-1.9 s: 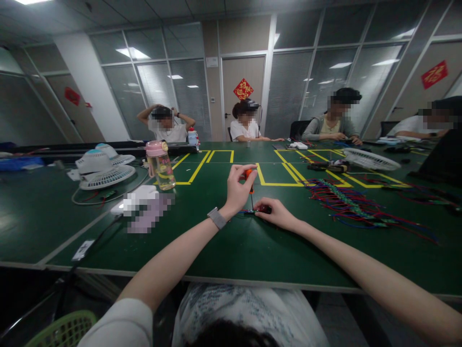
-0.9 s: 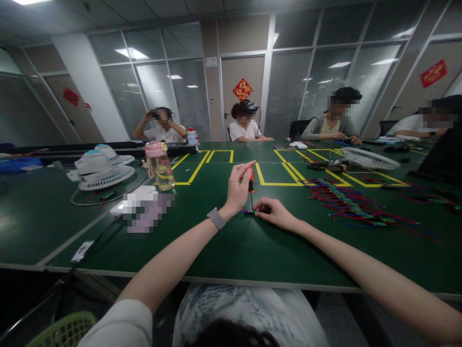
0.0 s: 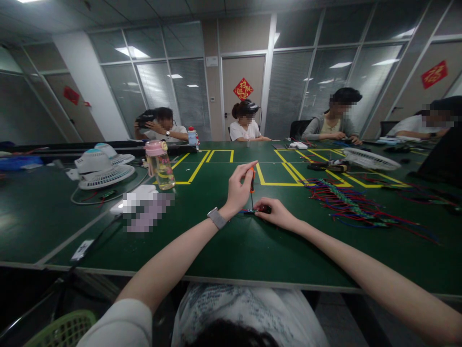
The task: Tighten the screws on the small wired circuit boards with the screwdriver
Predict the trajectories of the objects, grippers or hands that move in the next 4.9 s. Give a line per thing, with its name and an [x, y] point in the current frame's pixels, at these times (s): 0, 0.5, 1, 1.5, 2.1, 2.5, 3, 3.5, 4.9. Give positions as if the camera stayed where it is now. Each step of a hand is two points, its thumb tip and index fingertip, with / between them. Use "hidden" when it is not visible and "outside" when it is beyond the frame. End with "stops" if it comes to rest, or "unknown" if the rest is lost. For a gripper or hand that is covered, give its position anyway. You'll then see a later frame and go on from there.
left hand: [254, 171]/[258, 164] [254, 171]/[259, 161] [257, 172]/[260, 163] [260, 175]/[262, 167] [257, 173]/[260, 161] [250, 170]/[248, 160] [243, 167]/[242, 161] [255, 172]/[261, 162] [253, 172]/[248, 165]

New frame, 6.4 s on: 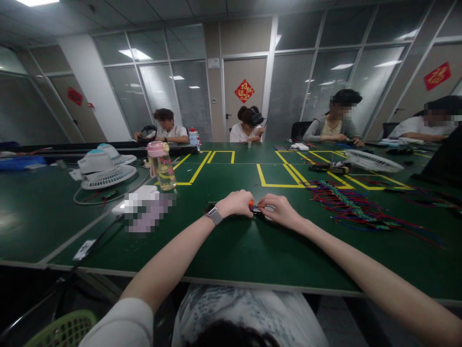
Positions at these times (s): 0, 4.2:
orange-handled screwdriver: [250, 205] [230, 188]
left hand: [251, 216]/[250, 210] [232, 189]/[230, 191]

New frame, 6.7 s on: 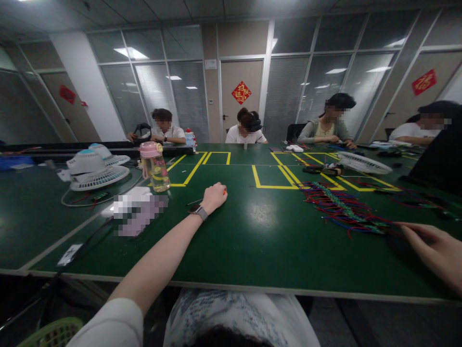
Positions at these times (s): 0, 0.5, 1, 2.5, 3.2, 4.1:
orange-handled screwdriver: [224, 191] [225, 191] [224, 192] [226, 192] [234, 185] [238, 190]
left hand: [226, 192]/[225, 193] [227, 192]/[225, 194] [226, 192]/[225, 193] [227, 192]/[226, 193] [237, 161]/[242, 172] [238, 169]/[239, 185]

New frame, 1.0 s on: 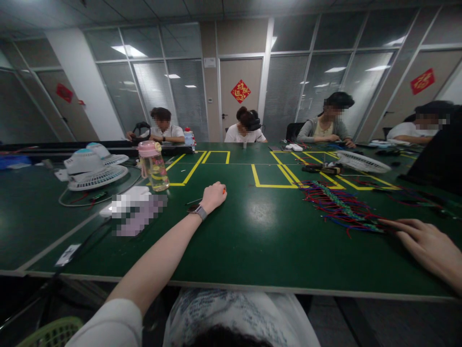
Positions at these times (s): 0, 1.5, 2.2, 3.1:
orange-handled screwdriver: [224, 191] [226, 191] [234, 184] [238, 189]
left hand: [225, 191]/[225, 193] [227, 191]/[225, 192] [237, 160]/[242, 171] [237, 168]/[239, 184]

